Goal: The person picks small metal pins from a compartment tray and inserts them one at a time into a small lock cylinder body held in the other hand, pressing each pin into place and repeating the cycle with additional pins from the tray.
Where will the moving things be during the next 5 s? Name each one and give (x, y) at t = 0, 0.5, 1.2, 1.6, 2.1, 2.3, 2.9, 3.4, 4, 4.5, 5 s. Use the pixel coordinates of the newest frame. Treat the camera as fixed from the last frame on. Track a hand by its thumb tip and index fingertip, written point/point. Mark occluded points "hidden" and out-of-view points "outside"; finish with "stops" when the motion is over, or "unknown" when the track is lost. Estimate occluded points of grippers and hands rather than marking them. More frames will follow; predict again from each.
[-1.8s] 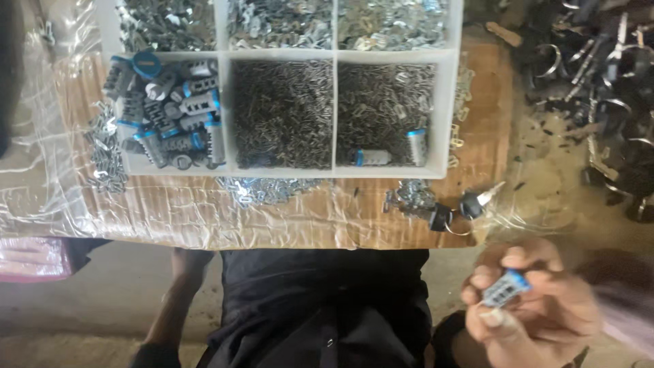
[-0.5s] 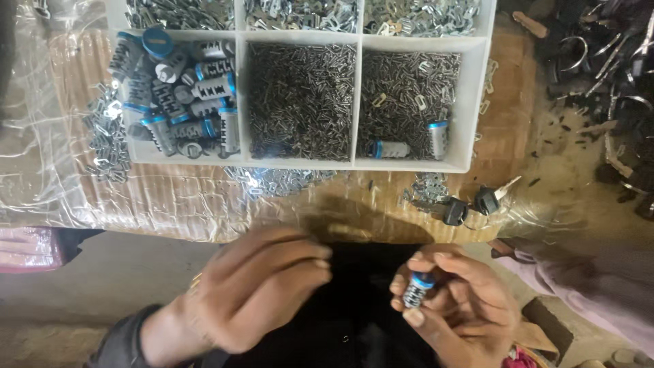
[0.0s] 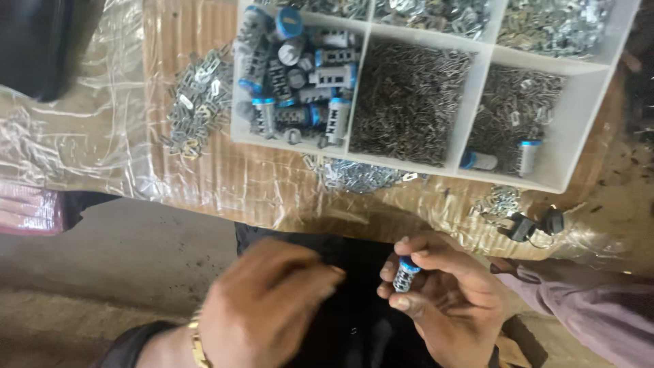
grey lock cylinder with blue cap: (406, 274) (369, 277) (365, 271) (400, 272) (424, 280) (430, 285) (445, 298) (381, 274) (382, 281) (412, 280) (428, 287)
left hand: (328, 285)/(332, 271) (337, 306)/(346, 288) (269, 210)/(246, 160) (247, 168)/(245, 163) (432, 293)/(441, 281) (399, 318)/(416, 294) (403, 278)/(415, 261) (355, 304)/(364, 289) (280, 250)/(285, 230) (404, 301)/(410, 295) (440, 310)/(455, 303)
right hand: (396, 295)/(421, 254) (371, 299)/(379, 265) (362, 293)/(371, 243) (389, 295)/(409, 252) (418, 300)/(431, 270) (411, 312)/(417, 288) (440, 316)/(462, 282) (383, 299)/(391, 262) (379, 306)/(391, 262) (407, 305)/(426, 269) (420, 315)/(436, 281)

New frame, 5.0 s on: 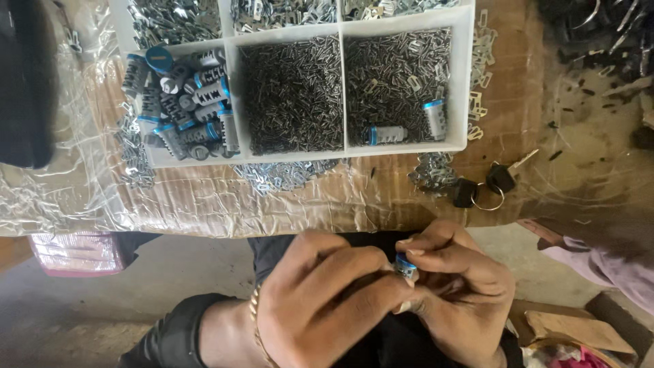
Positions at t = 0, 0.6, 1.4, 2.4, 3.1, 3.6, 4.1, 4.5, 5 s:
grey lock cylinder with blue cap: (406, 269) (442, 286) (348, 307) (385, 264) (394, 273) (466, 295) (395, 258) (283, 275) hidden
pair of black-headed keys on a ring: (485, 188) (485, 188) (485, 188) (485, 188) (485, 188) (485, 188) (337, 292) (202, 277) (274, 158)
left hand: (395, 289)/(394, 279) (373, 260)/(380, 247) (320, 318)/(317, 288) (285, 244)/(283, 236) (372, 293)/(363, 288) (434, 289)/(455, 241) (330, 283)/(316, 260) (231, 303)/(214, 273) (201, 235)/(190, 204)
right hand: (401, 299)/(413, 261) (434, 306)/(453, 270) (355, 314)/(356, 279) (381, 290)/(396, 242) (392, 305)/(407, 263) (470, 316)/(474, 280) (421, 266)/(421, 223) (300, 282)/(301, 255) (404, 193)/(414, 148)

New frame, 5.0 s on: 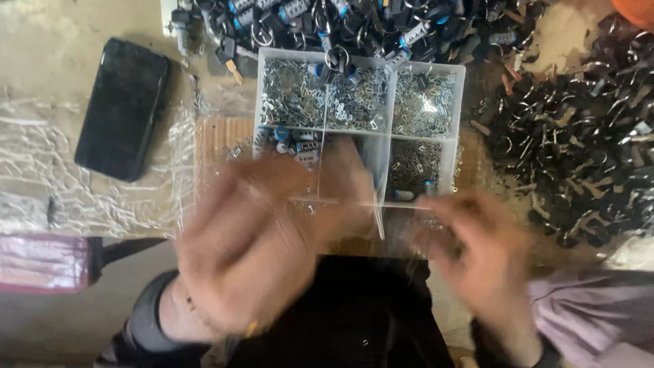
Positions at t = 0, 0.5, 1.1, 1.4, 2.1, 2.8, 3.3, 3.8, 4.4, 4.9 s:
grey lock cylinder with blue cap: (430, 188) (439, 174) (409, 177) (400, 180) (390, 186) (402, 175) (396, 184) (406, 175) (400, 191) (408, 173)
left hand: (337, 244)/(343, 228) (352, 175)/(353, 161) (374, 183)/(386, 169) (380, 184)/(384, 174) (372, 194)/(374, 183) (368, 182)/(366, 172) (380, 188)/(373, 177) (369, 164)/(376, 153) (386, 187)/(371, 178) (358, 169)/(367, 156)
right hand: (406, 236)/(416, 209) (446, 176)/(443, 163) (401, 193)/(421, 166) (392, 198)/(411, 178) (392, 197)/(402, 179) (393, 192)/(410, 167) (390, 198)/(404, 174) (397, 191)/(416, 164) (384, 201)/(412, 185) (398, 188)/(420, 165)

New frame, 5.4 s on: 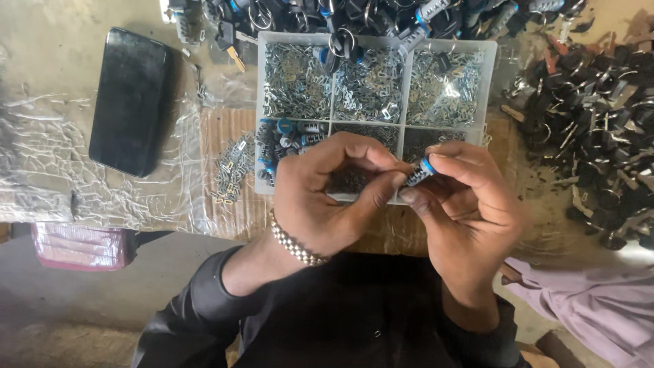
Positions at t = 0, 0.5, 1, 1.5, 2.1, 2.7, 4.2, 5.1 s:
grey lock cylinder with blue cap: (419, 173) (408, 183) (510, 236) (456, 273) (453, 269) (471, 269) (395, 273) (383, 274)
pair of black-headed keys on a ring: hidden hidden hidden hidden (574, 50) (465, 162) (476, 229) (476, 229)
left hand: (391, 177)/(385, 160) (389, 186)/(372, 174) (447, 195)/(466, 182) (523, 86)/(527, 78) (528, 91)/(535, 79) (452, 173)/(462, 162) (267, 244)/(258, 225) (299, 250)/(272, 209)
right hand: (409, 190)/(435, 165) (397, 192)/(420, 175) (488, 247)/(526, 226) (449, 290)/(473, 269) (442, 287)/(468, 268) (458, 284)/(484, 265) (389, 292)/(398, 262) (380, 290)/(386, 263)

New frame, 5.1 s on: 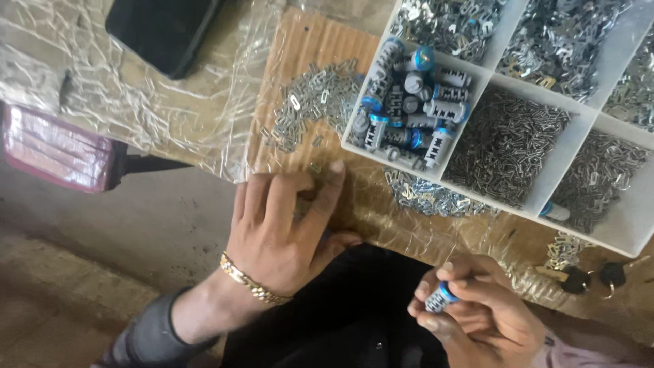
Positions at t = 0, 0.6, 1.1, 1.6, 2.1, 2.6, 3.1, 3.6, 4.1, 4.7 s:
grey lock cylinder with blue cap: (440, 297) (451, 300) (462, 310) (474, 320) (455, 301) (411, 289) (447, 316) (463, 314) (495, 340) (473, 319)
left hand: (348, 240)/(335, 178) (374, 247)/(388, 239) (396, 326)/(418, 311) (400, 266)/(422, 237) (419, 291)/(433, 278) (392, 316)/(410, 296) (303, 239)/(311, 219) (467, 320)/(492, 319) (483, 303)/(523, 273) (475, 329)/(503, 319)
right hand: (427, 314)/(452, 287) (438, 322)/(466, 284) (417, 328)/(428, 304) (458, 332)/(487, 305) (445, 317)/(470, 285) (405, 312)/(421, 285) (434, 335)/(458, 299) (450, 335)/(470, 300) (481, 355)/(505, 330) (465, 338)/(490, 309)

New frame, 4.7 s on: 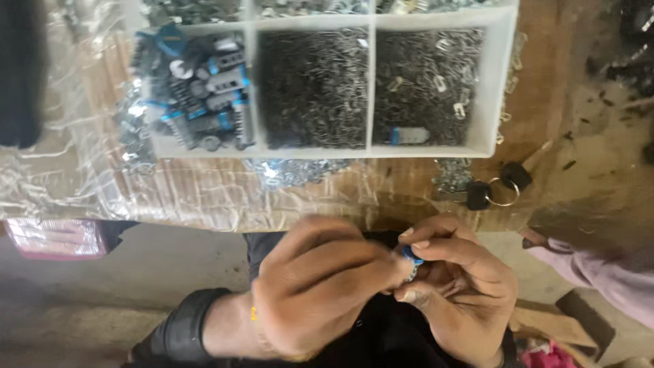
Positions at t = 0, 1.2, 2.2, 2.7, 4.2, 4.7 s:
grey lock cylinder with blue cap: (411, 263) (333, 253) (378, 265) (364, 257) (393, 258) (400, 259)
left hand: (378, 278)/(385, 261) (227, 212)/(161, 163) (210, 210)/(199, 201) (227, 227)/(211, 224) (235, 211)/(231, 203) (261, 195)/(255, 172)
right hand: (409, 284)/(423, 247) (338, 278)/(334, 238) (381, 287)/(386, 251) (363, 282)/(362, 240) (390, 279)/(395, 241) (398, 281)/(402, 245)

